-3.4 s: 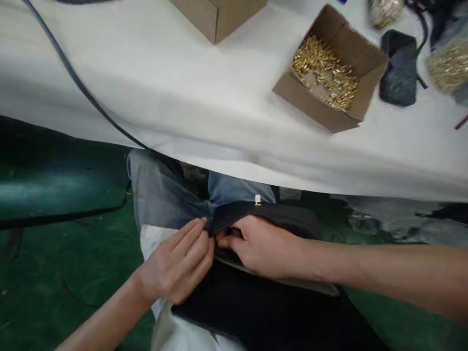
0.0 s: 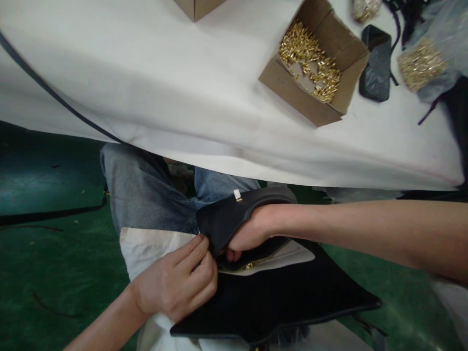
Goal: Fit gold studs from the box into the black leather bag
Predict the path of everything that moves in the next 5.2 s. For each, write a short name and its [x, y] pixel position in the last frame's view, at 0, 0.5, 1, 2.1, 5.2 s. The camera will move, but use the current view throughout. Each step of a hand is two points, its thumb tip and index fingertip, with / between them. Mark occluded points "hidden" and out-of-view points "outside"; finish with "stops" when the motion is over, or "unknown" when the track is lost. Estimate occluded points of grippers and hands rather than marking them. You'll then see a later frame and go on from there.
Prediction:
left hand: [211, 277]/[213, 268] [210, 274]/[213, 267] [195, 268]/[201, 263] [196, 271]/[204, 267] [205, 267]/[206, 272]

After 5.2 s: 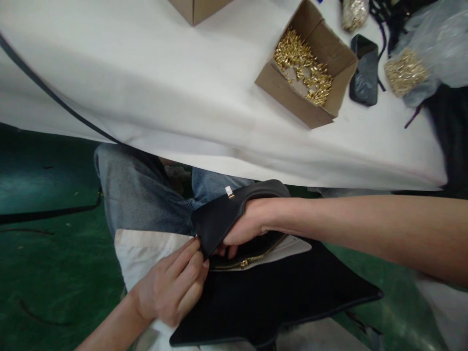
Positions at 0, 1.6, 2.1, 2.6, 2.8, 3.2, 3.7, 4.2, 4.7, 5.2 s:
black leather bag: [260, 265] [256, 261] [253, 264] [251, 258] [252, 257] [249, 268] [245, 270] [242, 304] [256, 315] [241, 329]
small gold stud: [197, 237] hidden hidden [187, 243] hidden hidden hidden hidden hidden hidden
left hand: [202, 266]/[204, 272] [191, 266]/[203, 266] [188, 268]/[200, 274] [188, 263]/[195, 273] [185, 261]/[195, 268] [185, 273]/[198, 266] [174, 280]/[183, 270] [189, 261]/[198, 238] [201, 267]/[207, 242] [274, 254]/[275, 228]

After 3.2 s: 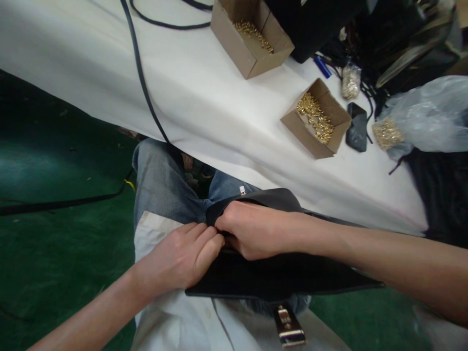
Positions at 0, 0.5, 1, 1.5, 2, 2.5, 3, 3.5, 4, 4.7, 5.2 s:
black leather bag: [263, 253] [259, 255] [258, 278] [269, 289] [257, 296] [256, 277] [254, 270] [255, 272] [257, 273] [253, 258] [248, 252]
left hand: [217, 245]/[220, 247] [209, 247]/[206, 249] [219, 237]/[228, 221] [224, 247]/[229, 229] [289, 238]/[288, 224] [232, 224]/[238, 231] [220, 235]/[233, 251] [245, 255]/[222, 254] [232, 245]/[220, 245] [223, 236]/[199, 237] [213, 227]/[213, 235]
right hand: [228, 241]/[230, 246] [223, 241]/[226, 246] [224, 243]/[222, 243] [243, 256]/[246, 270] [233, 279]/[236, 286] [244, 247]/[239, 255] [247, 245]/[241, 253] [240, 247]/[236, 256] [237, 247]/[233, 251] [208, 228]/[219, 230] [212, 222]/[214, 228]

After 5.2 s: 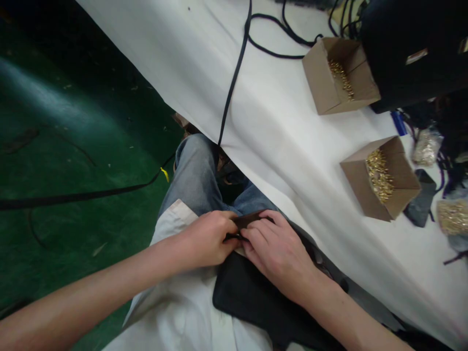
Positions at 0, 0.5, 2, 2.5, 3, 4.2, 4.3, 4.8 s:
black leather bag: [269, 283] [268, 285] hidden [297, 254] [273, 272] [298, 286] stops

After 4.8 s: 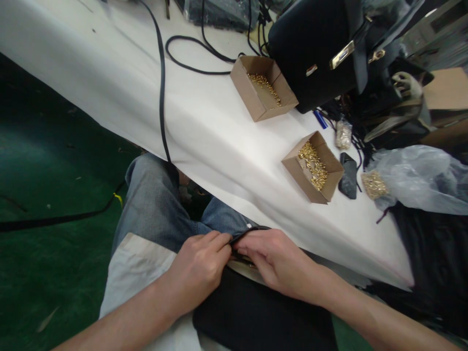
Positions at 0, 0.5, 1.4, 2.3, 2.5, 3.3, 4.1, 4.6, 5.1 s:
black leather bag: [263, 294] [259, 303] [241, 315] [237, 318] [236, 318] [238, 315] [275, 323] [266, 303] [276, 309]
left hand: [226, 248]/[230, 258] [222, 250]/[225, 256] [219, 247]/[238, 250] [215, 257]/[231, 244] [212, 255]/[232, 245] [213, 251]/[225, 249] [273, 320]/[268, 268] [262, 245]/[255, 251] [257, 253]/[252, 260]
right hand: [244, 251]/[239, 266] [235, 267]/[232, 262] [227, 272]/[222, 280] [218, 272]/[211, 272] [213, 274]/[208, 279] [243, 287]/[232, 275] [287, 272]/[274, 271] [306, 274]/[311, 252] [296, 218]/[275, 218]

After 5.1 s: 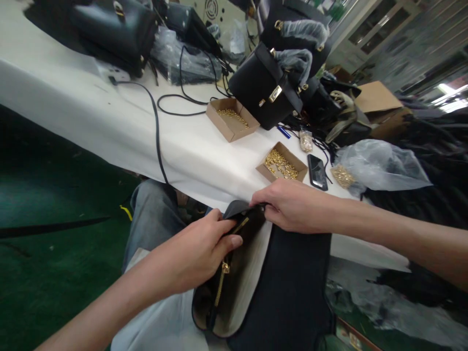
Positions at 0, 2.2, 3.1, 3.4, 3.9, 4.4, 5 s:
black leather bag: [260, 278] [262, 275] [261, 259] [262, 259] [260, 258] stops
left hand: [239, 236]/[238, 244] [216, 276]/[221, 244] [216, 268]/[214, 261] [218, 271]/[216, 269] [220, 269]/[217, 267] stops

